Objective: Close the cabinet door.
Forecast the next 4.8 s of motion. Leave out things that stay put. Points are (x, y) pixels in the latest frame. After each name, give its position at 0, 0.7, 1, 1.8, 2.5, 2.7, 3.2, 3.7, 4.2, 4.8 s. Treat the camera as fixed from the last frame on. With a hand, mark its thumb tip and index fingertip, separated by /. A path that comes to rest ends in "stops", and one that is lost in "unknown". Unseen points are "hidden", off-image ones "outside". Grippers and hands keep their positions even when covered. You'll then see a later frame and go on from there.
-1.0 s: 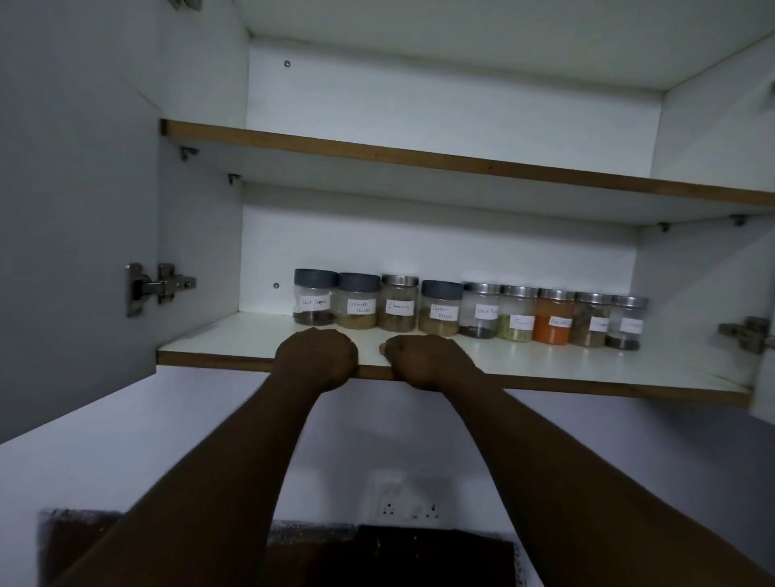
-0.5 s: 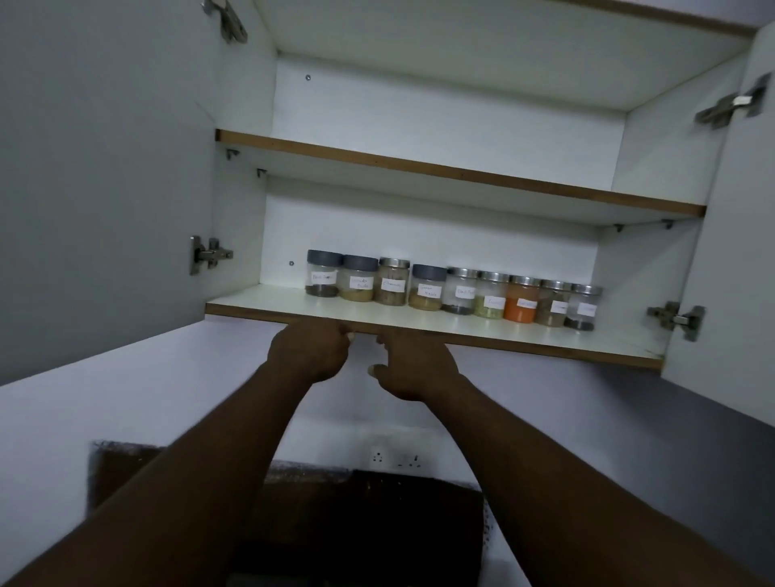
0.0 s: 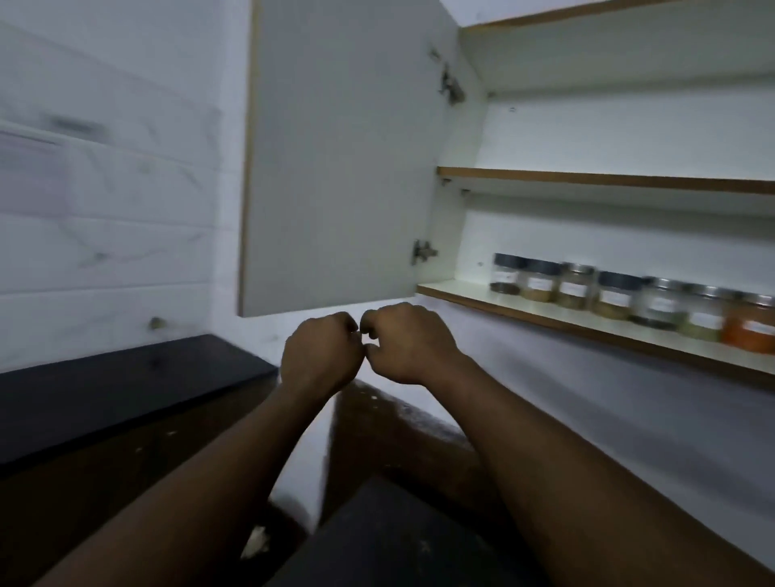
wood-grain cabinet door with white inner face: (345, 145) (331, 124) (379, 123) (504, 160) (510, 172) stops
left hand: (350, 331)/(354, 332) (242, 254)/(248, 278) (324, 276)/(343, 281) (537, 362)/(543, 297) (561, 347)/(568, 293) (562, 343)/(571, 292) (566, 349)/(571, 289) (670, 375)/(697, 302) outside unknown
right hand: (367, 344)/(361, 331) (251, 249)/(252, 233) (329, 261)/(331, 243) (569, 323)/(582, 273) (589, 344)/(602, 292) (588, 346)/(602, 297) (596, 346)/(607, 294) (737, 400)/(761, 367) outside unknown

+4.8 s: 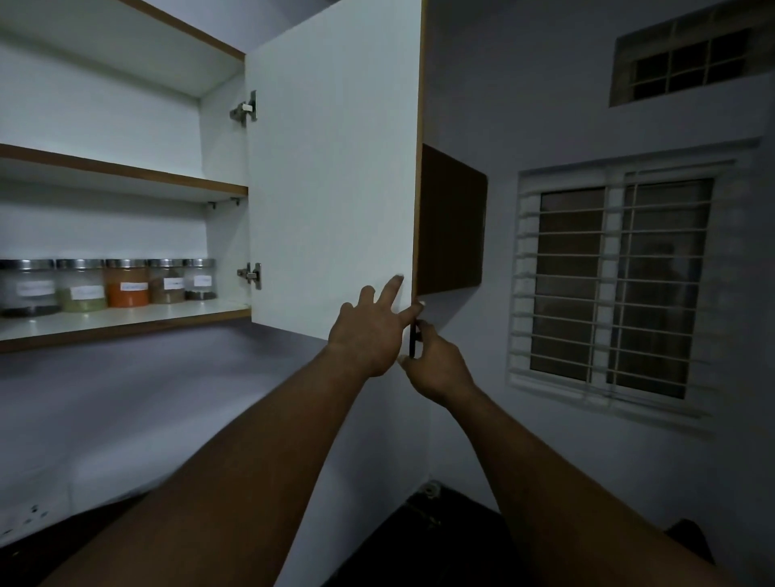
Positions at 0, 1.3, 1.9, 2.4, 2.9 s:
wood-grain cabinet door with white inner face: (333, 176) (130, 147) (138, 172) stops
left hand: (385, 342)/(418, 297) (35, 371)/(59, 312) outside outside outside
right hand: (399, 355)/(412, 323) (22, 366)/(92, 300) (35, 362)/(40, 299) (38, 372)/(45, 308) (58, 353)/(60, 298)

